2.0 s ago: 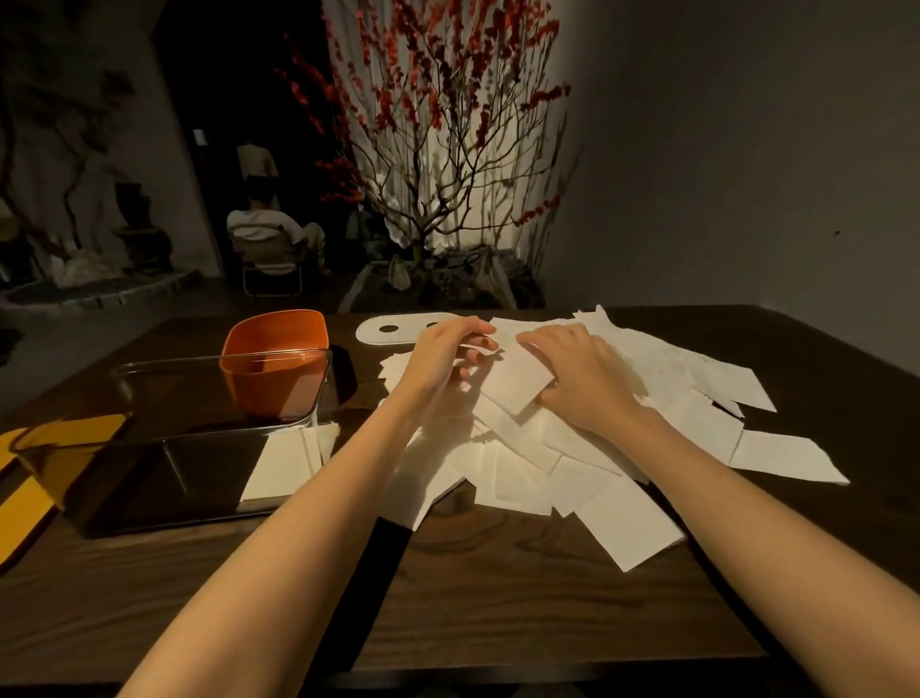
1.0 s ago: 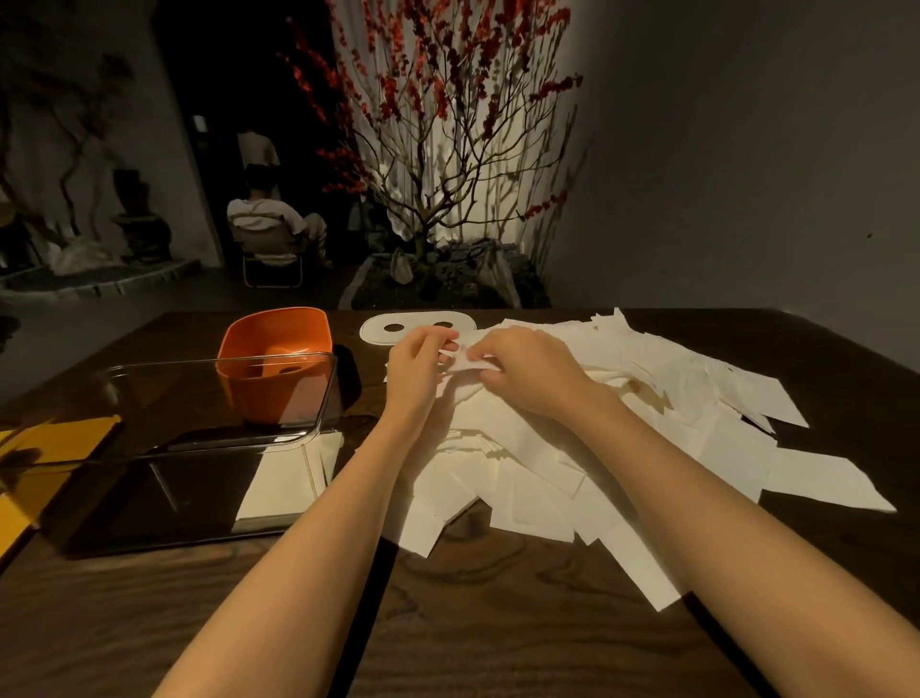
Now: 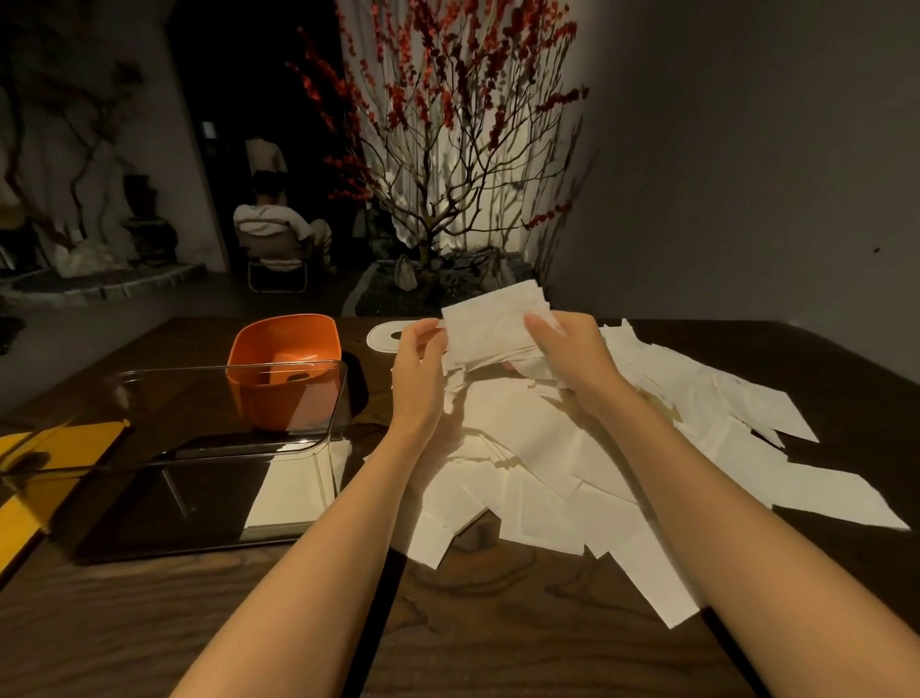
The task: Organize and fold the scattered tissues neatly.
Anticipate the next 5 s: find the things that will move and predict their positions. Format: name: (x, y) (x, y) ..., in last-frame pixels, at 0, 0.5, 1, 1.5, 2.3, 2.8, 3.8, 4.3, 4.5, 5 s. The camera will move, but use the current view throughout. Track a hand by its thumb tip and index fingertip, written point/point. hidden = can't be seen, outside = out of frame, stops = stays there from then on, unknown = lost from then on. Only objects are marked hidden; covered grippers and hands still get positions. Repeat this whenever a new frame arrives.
stack of white tissues: (496, 327) (538, 360) (529, 365) (526, 375) (475, 374) (449, 365) (509, 366) (504, 397) (511, 406) (520, 390)
left hand: (438, 331)/(441, 320) (543, 402)/(527, 311) (530, 367)/(531, 366) (526, 332)/(546, 351) (490, 344)/(505, 345) (466, 337)/(477, 342) (481, 348)/(513, 364) unknown
right hand: (529, 311)/(515, 327) (531, 334)/(520, 346) (555, 326)/(544, 331) (531, 330)/(531, 331) (530, 391)/(517, 354) (545, 345)/(536, 336) (554, 327)/(547, 315) (515, 371)/(527, 358) (514, 377)/(522, 373) (542, 352)/(566, 350)

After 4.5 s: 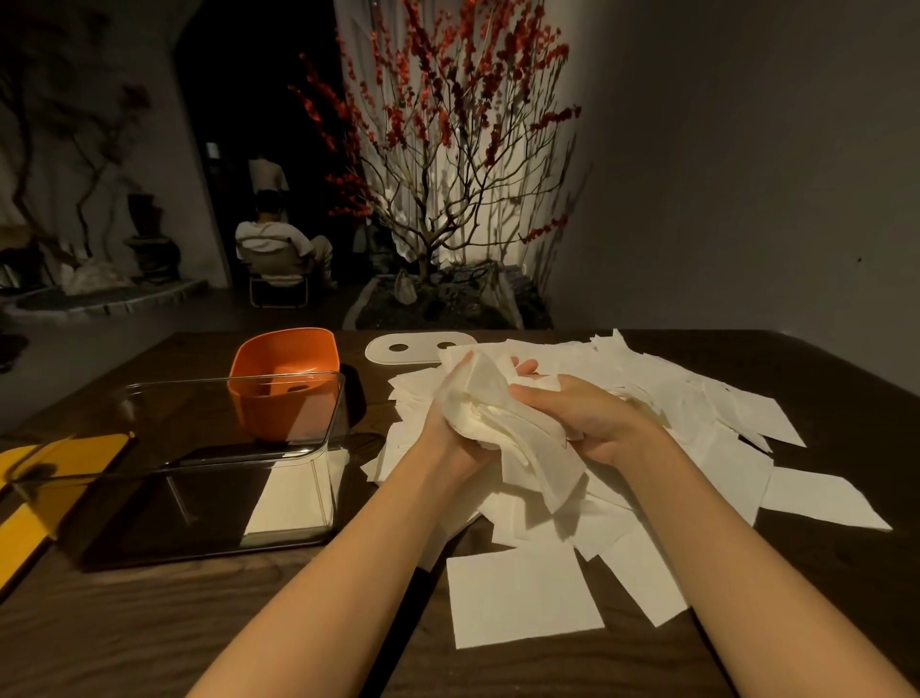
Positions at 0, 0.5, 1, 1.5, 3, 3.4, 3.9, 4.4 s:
stack of white tissues: (503, 414) (512, 399) (509, 408) (513, 404) (487, 375) (487, 380) (491, 383) (474, 404)
right hand: (505, 386)/(514, 382) (532, 362)/(557, 360) (529, 370)/(538, 363) (545, 366)/(555, 360) (486, 372)/(487, 343) (513, 405)/(483, 345) (525, 370)/(510, 337) (561, 343)/(573, 338)

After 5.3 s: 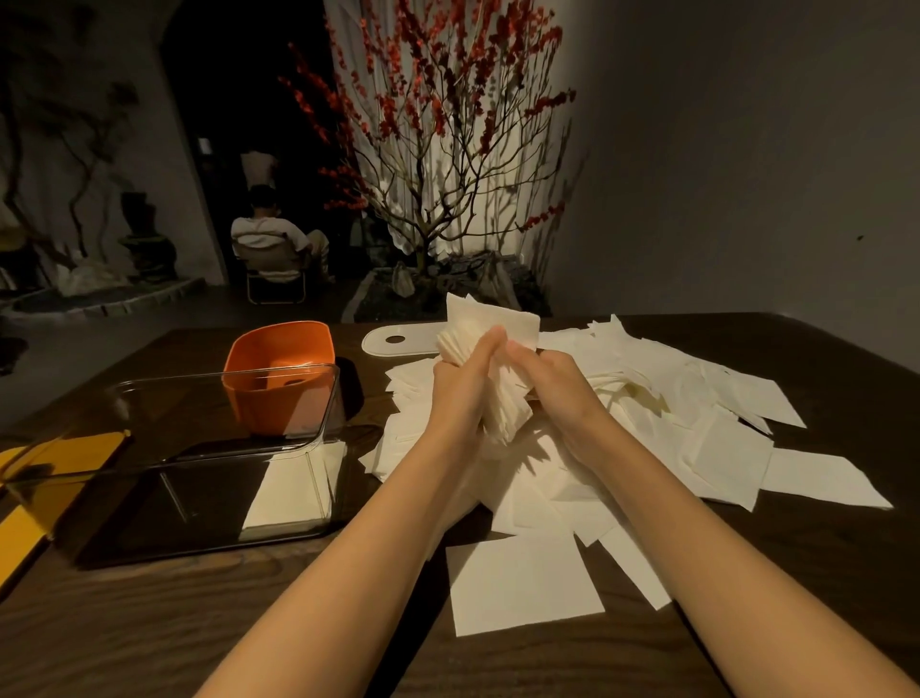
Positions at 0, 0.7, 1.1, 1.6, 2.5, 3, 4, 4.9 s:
stack of white tissues: (492, 360) (476, 383) (476, 386) (479, 377) (485, 390) (482, 386) (455, 405) (437, 413)
left hand: (501, 332)/(484, 351) (434, 311)/(496, 346) (444, 339)/(481, 357) (453, 316)/(489, 343) (457, 323)/(468, 356) (480, 334)/(482, 342) (446, 358)/(467, 368) (435, 363)/(443, 380)
right hand: (504, 336)/(492, 362) (503, 378)/(476, 350) (509, 384)/(480, 354) (505, 365)/(498, 344) (519, 382)/(512, 379) (507, 381)/(503, 377) (521, 381)/(508, 374) (503, 411)/(482, 388)

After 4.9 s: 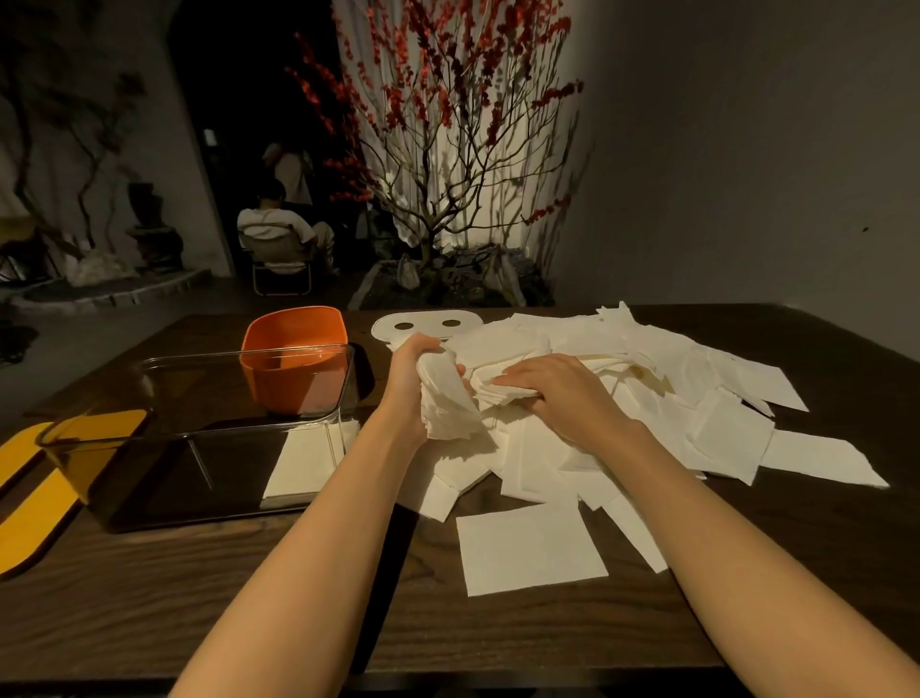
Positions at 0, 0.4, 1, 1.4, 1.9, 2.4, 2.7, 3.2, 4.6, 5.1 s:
stack of white tissues: (447, 393) (457, 395) (453, 389) (475, 387) (489, 381) (466, 376) (507, 387) (498, 385) (465, 426) (451, 442)
left hand: (446, 345)/(454, 361) (457, 351)/(463, 366) (447, 337)/(464, 363) (476, 335)/(470, 345) (463, 308)/(505, 336) (456, 342)/(472, 333) (494, 333)/(516, 356) (495, 340)/(518, 348) (454, 407)/(436, 382) (455, 453)/(406, 378)
right hand: (511, 393)/(490, 370) (517, 385)/(492, 359) (534, 329)/(535, 332) (524, 332)/(527, 336) (509, 353)/(500, 360) (537, 356)/(535, 358) (533, 336)/(528, 344) (518, 325)/(505, 335) (479, 427)/(471, 409) (474, 385)/(475, 386)

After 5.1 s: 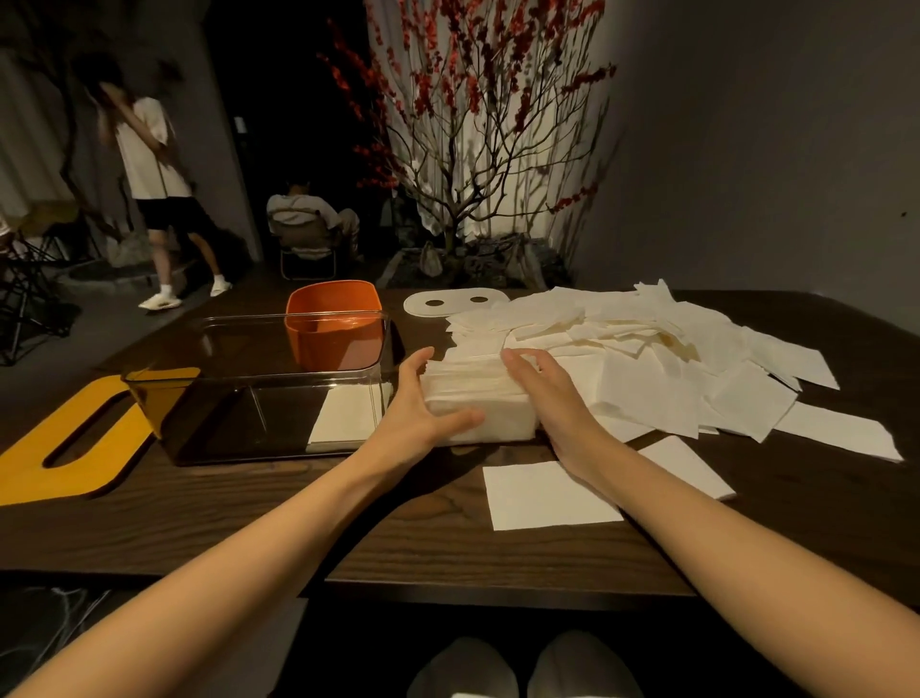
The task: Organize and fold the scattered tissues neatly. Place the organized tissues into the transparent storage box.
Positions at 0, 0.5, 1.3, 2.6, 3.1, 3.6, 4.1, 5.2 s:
stack of white tissues: (479, 402) (484, 412) (486, 418) (480, 418) (493, 395) (456, 313) (351, 322) (363, 381)
left hand: (483, 410)/(438, 342) (484, 407)/(431, 343) (483, 416)/(435, 345) (485, 428)/(442, 351) (490, 376)/(481, 366) (454, 285)/(426, 312) (364, 297)/(352, 323) (365, 343)/(341, 320)
right hand: (502, 349)/(502, 352) (525, 345)/(505, 358) (517, 353)/(505, 354) (496, 425)/(486, 374) (492, 374)/(495, 366) (483, 283)/(473, 307) (390, 305)/(392, 341) (395, 307)/(390, 317)

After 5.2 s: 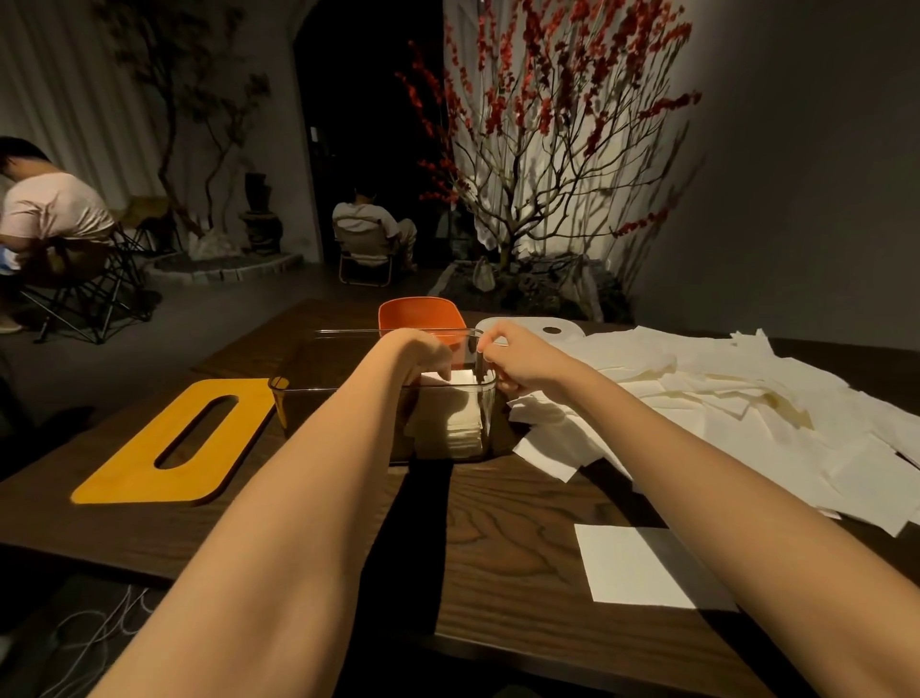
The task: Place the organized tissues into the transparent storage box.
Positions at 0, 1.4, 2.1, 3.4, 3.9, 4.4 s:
single white tissue sheet: (647, 567) (647, 567) (651, 563) (611, 367) (614, 372) (632, 343)
left hand: (452, 374)/(425, 347) (554, 340)/(551, 353) (679, 542)/(658, 492) (588, 361)/(589, 372) (590, 359)/(603, 383) (581, 317)/(619, 330)
right hand: (488, 343)/(482, 353) (577, 355)/(573, 368) (688, 433)/(679, 442) (644, 405)/(640, 347) (635, 385)/(618, 363) (654, 347)/(644, 358)

